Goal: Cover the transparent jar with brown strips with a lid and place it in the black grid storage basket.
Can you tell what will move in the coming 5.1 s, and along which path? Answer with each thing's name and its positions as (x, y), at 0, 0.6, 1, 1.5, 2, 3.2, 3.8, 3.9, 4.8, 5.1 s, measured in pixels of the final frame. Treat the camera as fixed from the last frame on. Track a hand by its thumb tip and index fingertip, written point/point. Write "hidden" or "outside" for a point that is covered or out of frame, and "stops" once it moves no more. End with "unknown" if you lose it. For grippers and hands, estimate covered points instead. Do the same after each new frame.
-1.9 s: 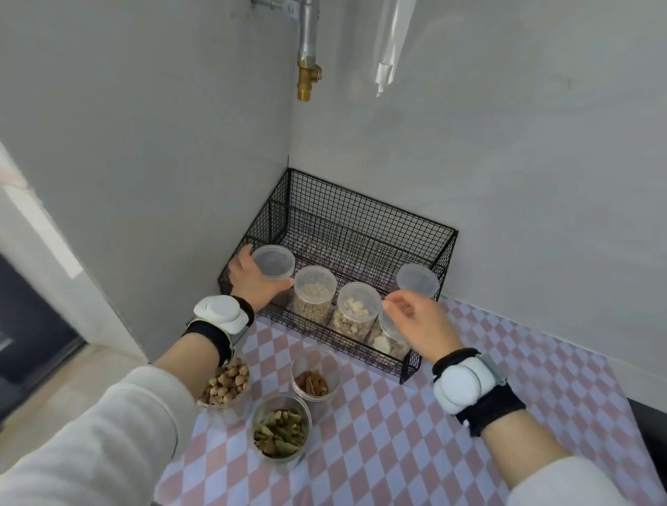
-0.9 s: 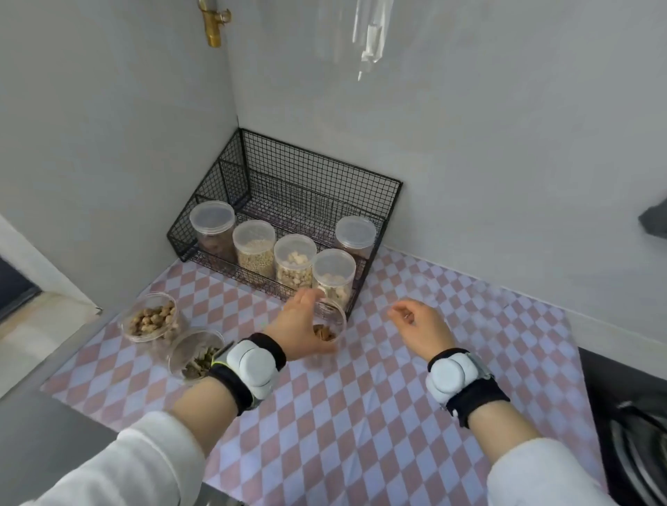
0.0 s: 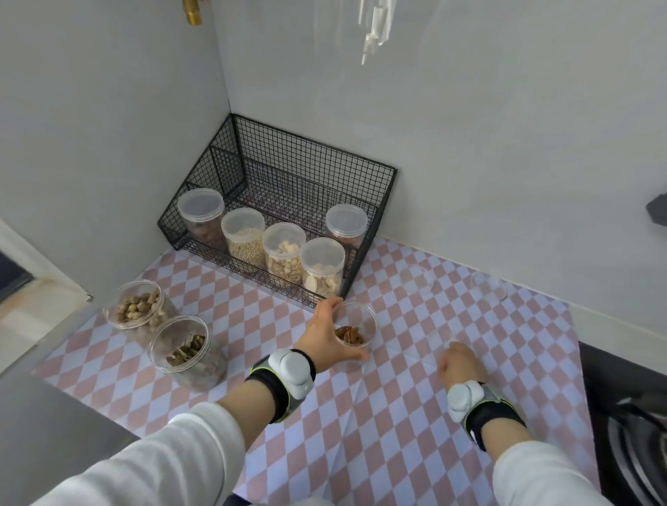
transparent jar with brown strips: (352, 333) (349, 342) (348, 346) (348, 343) (346, 343) (341, 343) (273, 239) (273, 208) (307, 200) (307, 211)
clear round plastic lid: (452, 346) (386, 315) (357, 332) (355, 331) (350, 331) (344, 329) (271, 210) (271, 181) (305, 188) (306, 202)
left hand: (368, 352)/(340, 297) (360, 365)/(345, 308) (354, 370)/(344, 310) (354, 364)/(349, 311) (353, 363)/(347, 310) (353, 367)/(339, 307) (284, 248)/(261, 197) (285, 221)/(259, 169) (314, 208)/(292, 172) (316, 209)/(294, 186)
right hand: (448, 362)/(446, 362) (395, 305)/(389, 302) (363, 315)/(370, 314) (359, 316)/(364, 310) (337, 339)/(360, 297) (323, 327)/(363, 309) (333, 262)/(346, 262) (339, 264)/(349, 261) (393, 289)/(394, 283) (392, 290)/(394, 285)

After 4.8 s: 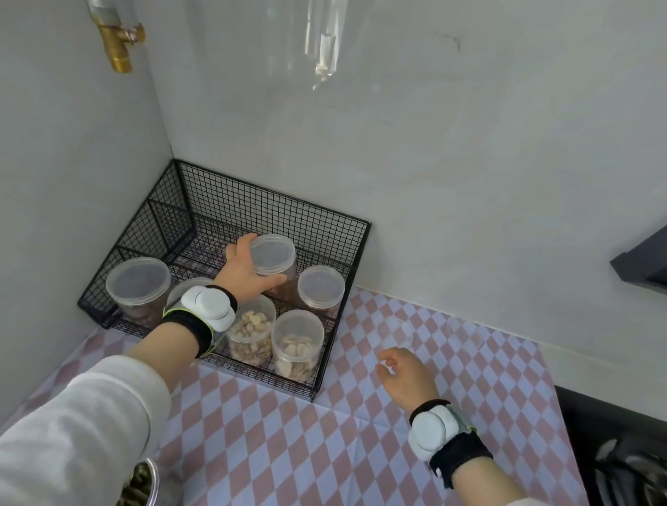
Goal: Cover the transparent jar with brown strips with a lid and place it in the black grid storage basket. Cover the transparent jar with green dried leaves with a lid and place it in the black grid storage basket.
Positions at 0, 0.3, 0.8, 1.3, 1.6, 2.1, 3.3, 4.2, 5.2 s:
transparent jar with green dried leaves: (148, 487) (148, 487) (148, 487) (148, 487) (148, 487) (224, 471) (307, 452) stops
clear round plastic lid: (272, 254) (273, 268) stops
clear round plastic lid: hidden hidden (399, 349) (399, 349) (382, 391) (344, 417) (305, 459) (298, 465) (301, 469)
left hand: (285, 278)/(255, 234) (287, 279)/(258, 248) (268, 277)/(240, 244) (163, 356)/(164, 340) (162, 432)/(142, 411) (241, 496)/(219, 422) (320, 500)/(292, 419) (325, 505)/(298, 419) (323, 500)/(303, 419)
right hand: (379, 363)/(378, 353) (378, 363)/(377, 353) (401, 361)/(399, 352) (394, 379)/(394, 364) (392, 402)/(390, 400) (359, 421)/(363, 423) (312, 448)/(307, 407) (262, 493)/(310, 413) (282, 487)/(312, 407)

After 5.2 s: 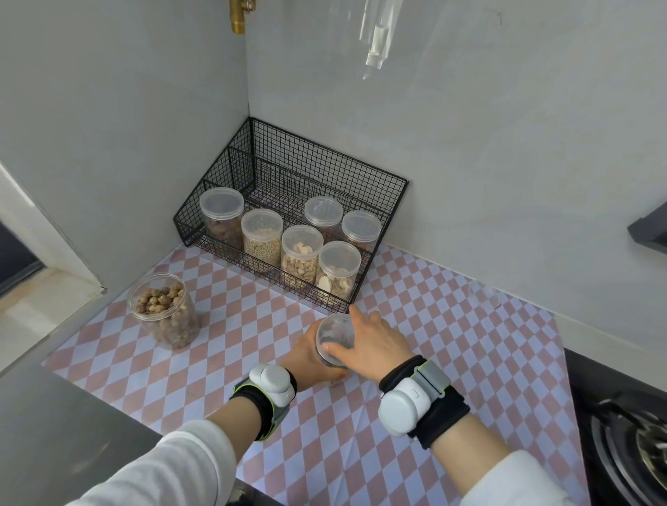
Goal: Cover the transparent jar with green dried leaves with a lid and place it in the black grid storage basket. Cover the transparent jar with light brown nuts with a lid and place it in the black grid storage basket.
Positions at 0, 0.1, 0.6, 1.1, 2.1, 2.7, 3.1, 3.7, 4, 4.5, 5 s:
transparent jar with green dried leaves: (335, 349) (335, 350) (335, 348) (307, 306) (287, 174) (293, 207) stops
clear round plastic lid: (338, 339) (338, 339) (337, 337) (307, 291) (287, 156) (293, 197) stops
clear round plastic lid: (482, 300) (482, 300) (482, 300) (482, 300) (482, 300) (482, 300) (482, 300) (482, 300) (482, 300) (479, 304) (433, 266)
left hand: (351, 369)/(338, 320) (354, 369)/(340, 318) (352, 370)/(340, 322) (324, 327)/(298, 276) (296, 178)/(271, 137) (290, 195)/(292, 187) (302, 204)/(305, 193) (398, 242)/(404, 227) (402, 248)/(405, 232) (404, 257)/(408, 245) (321, 253)/(323, 239)
right hand: (325, 343)/(349, 302) (325, 356)/(339, 304) (315, 352)/(349, 319) (318, 285)/(330, 274) (349, 245)/(360, 232) (350, 250)/(361, 239) (365, 261)/(373, 252) (456, 304)/(458, 297) (476, 308)/(479, 300) (479, 312)/(478, 316) (439, 271)/(438, 266)

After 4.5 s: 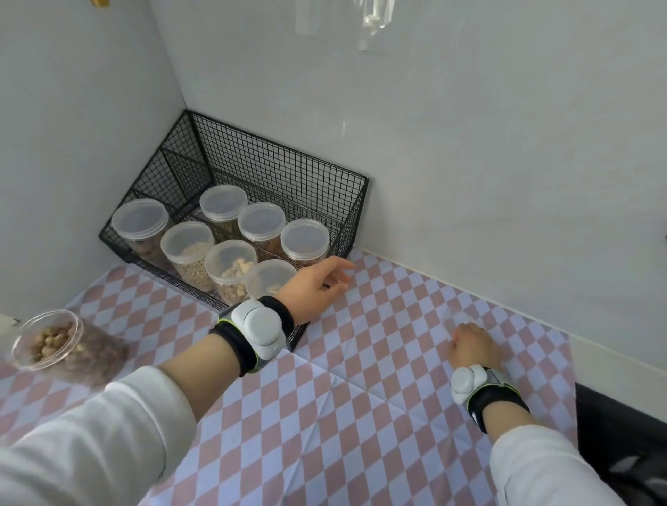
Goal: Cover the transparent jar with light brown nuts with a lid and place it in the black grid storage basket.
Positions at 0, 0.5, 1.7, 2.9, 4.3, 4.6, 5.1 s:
transparent jar with light brown nuts: (65, 348) (65, 348) (217, 372) (240, 386) stops
clear round plastic lid: (464, 326) (385, 291) (286, 316) (248, 373) (235, 383) stops
left hand: (345, 283)/(353, 266) (229, 285)/(237, 267) (237, 384)/(234, 318) (252, 422)/(251, 349) (249, 425)/(255, 361) (251, 415)/(258, 367) (249, 422)/(257, 351)
right hand: (461, 338)/(461, 341) (389, 300)/(390, 293) (297, 336)/(297, 326) (243, 376)/(256, 342) (225, 421)/(227, 352) (196, 372)/(258, 323) (200, 402)/(241, 331)

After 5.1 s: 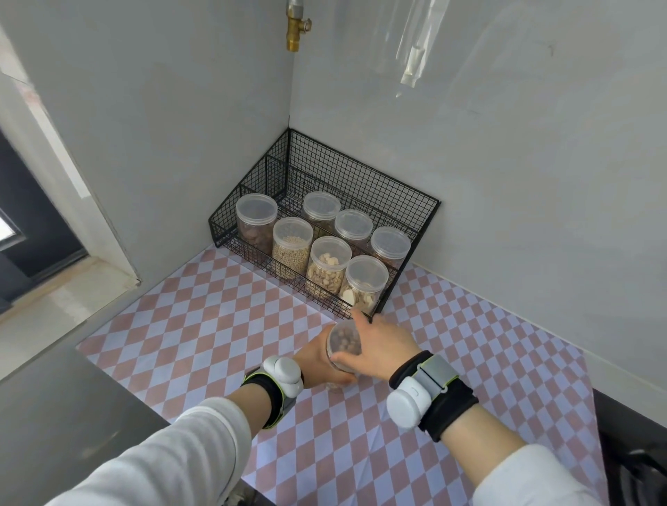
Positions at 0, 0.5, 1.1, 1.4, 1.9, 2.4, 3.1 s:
transparent jar with light brown nuts: (343, 356) (342, 354) (341, 352) (339, 330) (281, 177) (290, 165) (290, 194)
clear round plastic lid: (349, 345) (348, 344) (347, 344) (344, 319) (280, 155) (292, 149) (291, 187)
left hand: (356, 381)/(351, 328) (353, 382)/(348, 327) (361, 380)/(354, 326) (352, 354)/(341, 296) (298, 189)/(272, 146) (303, 174)/(283, 138) (293, 200)/(279, 177)
right hand: (330, 355)/(351, 306) (328, 355)/(346, 302) (330, 352)/(352, 324) (336, 304)/(349, 287) (336, 229)/(340, 228) (343, 228)/(348, 225) (348, 244)/(351, 241)

